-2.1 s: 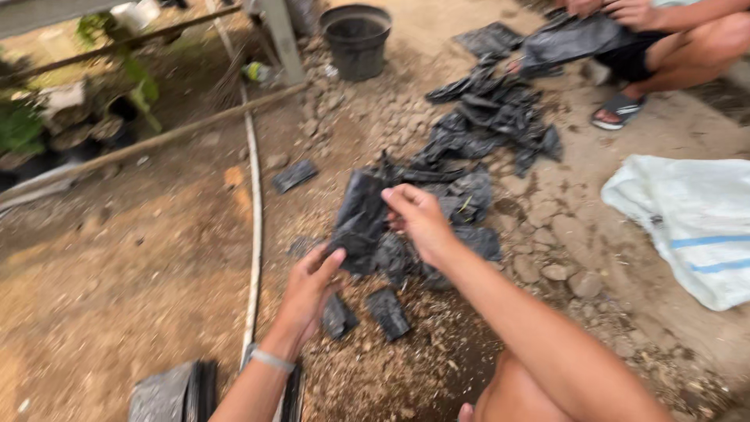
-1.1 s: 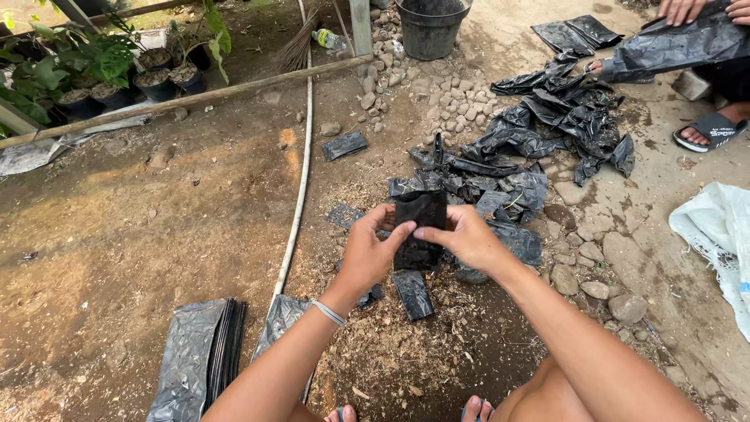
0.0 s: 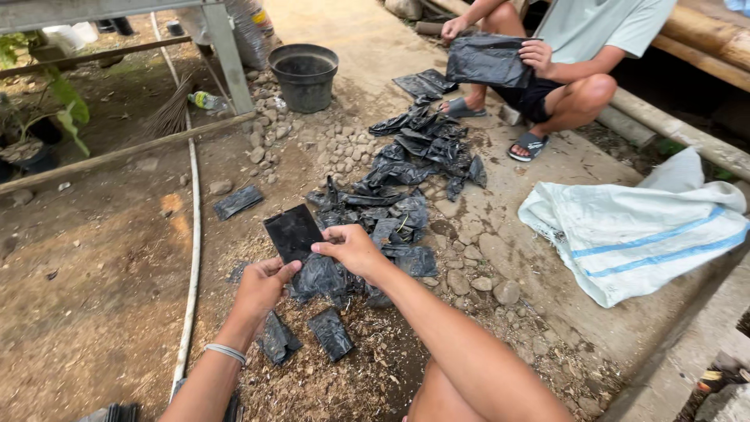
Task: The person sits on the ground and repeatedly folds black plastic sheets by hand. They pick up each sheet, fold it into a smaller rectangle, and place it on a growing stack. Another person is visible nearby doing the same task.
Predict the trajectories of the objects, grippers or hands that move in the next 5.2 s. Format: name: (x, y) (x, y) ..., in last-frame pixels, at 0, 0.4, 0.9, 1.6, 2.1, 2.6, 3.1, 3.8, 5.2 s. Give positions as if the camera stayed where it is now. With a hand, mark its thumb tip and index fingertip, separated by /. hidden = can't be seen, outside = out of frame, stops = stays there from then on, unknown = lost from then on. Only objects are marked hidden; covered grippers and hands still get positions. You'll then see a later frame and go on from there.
flat black plastic sheet: (294, 236) (288, 234) (284, 246) (336, 318) (324, 333) hidden hidden hidden hidden
small stack of folded black plastic sheets: (330, 334) (330, 334) (330, 334) (330, 334) (330, 334) (325, 343) (316, 324) (349, 328) (337, 332)
left hand: (299, 263)/(302, 269) (278, 244)/(283, 243) (263, 244)/(260, 244) (194, 327)/(169, 327) (223, 317)/(200, 317) (235, 326)/(210, 320) (287, 330)/(259, 341) (342, 319)/(334, 312) (312, 341)/(310, 338)
right hand: (315, 250)/(320, 251) (304, 253)/(310, 246) (309, 262)/(313, 256) (351, 319)/(350, 314) (327, 344)/(344, 324) (322, 356)/(338, 333) (316, 327)/(317, 314) (357, 314)/(356, 310) (366, 326)/(362, 314)

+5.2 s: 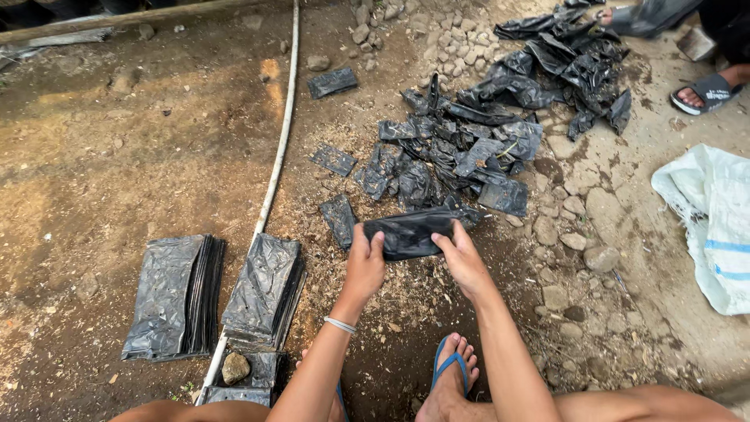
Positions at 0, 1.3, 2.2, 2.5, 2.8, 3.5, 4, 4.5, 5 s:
small stack of folded black plastic sheets: (409, 234) (376, 294) stops
crumpled black plastic sheet: (468, 216) (433, 217) (436, 138) (414, 143) (406, 144) (412, 146) (408, 148) (405, 151) (414, 150)
left hand: (381, 235)/(378, 232) (355, 279)/(342, 278) (419, 134)/(429, 133) (393, 138)/(400, 138) (378, 138)/(388, 143) (381, 149)/(380, 133) (369, 140)/(367, 138) (370, 141)/(367, 137) (380, 149)/(378, 143)
right hand: (435, 239)/(434, 226) (451, 218)/(450, 216) (481, 149)/(474, 143) (444, 143)/(440, 138) (427, 144)/(426, 143) (435, 145)/(440, 141) (438, 147)/(439, 148) (421, 158)/(422, 160) (430, 141)/(424, 141)

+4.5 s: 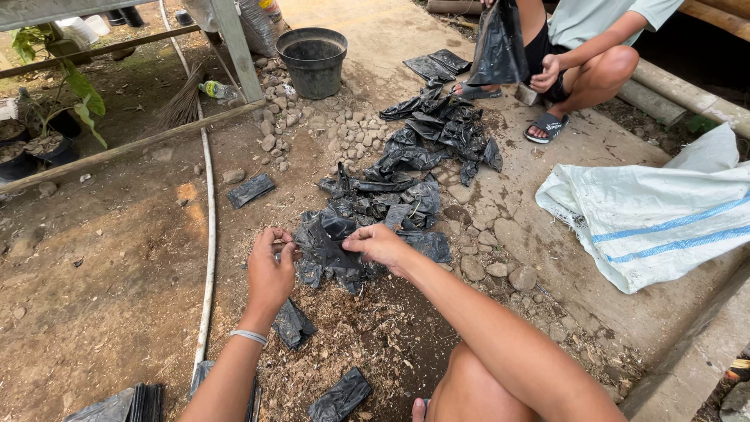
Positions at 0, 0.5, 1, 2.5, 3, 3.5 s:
crumpled black plastic sheet: (329, 241) (337, 239) (340, 241) (329, 224) (333, 226) (325, 260)
left hand: (291, 245)/(287, 242) (302, 249)/(299, 245) (303, 249)/(301, 241) (274, 231)/(277, 230) (276, 233)/(280, 232) (286, 236)/(288, 234)
right hand: (344, 245)/(346, 246) (346, 228)/(342, 229) (355, 222)/(353, 225) (357, 227)/(364, 234) (370, 209)/(371, 212) (333, 247)/(331, 239)

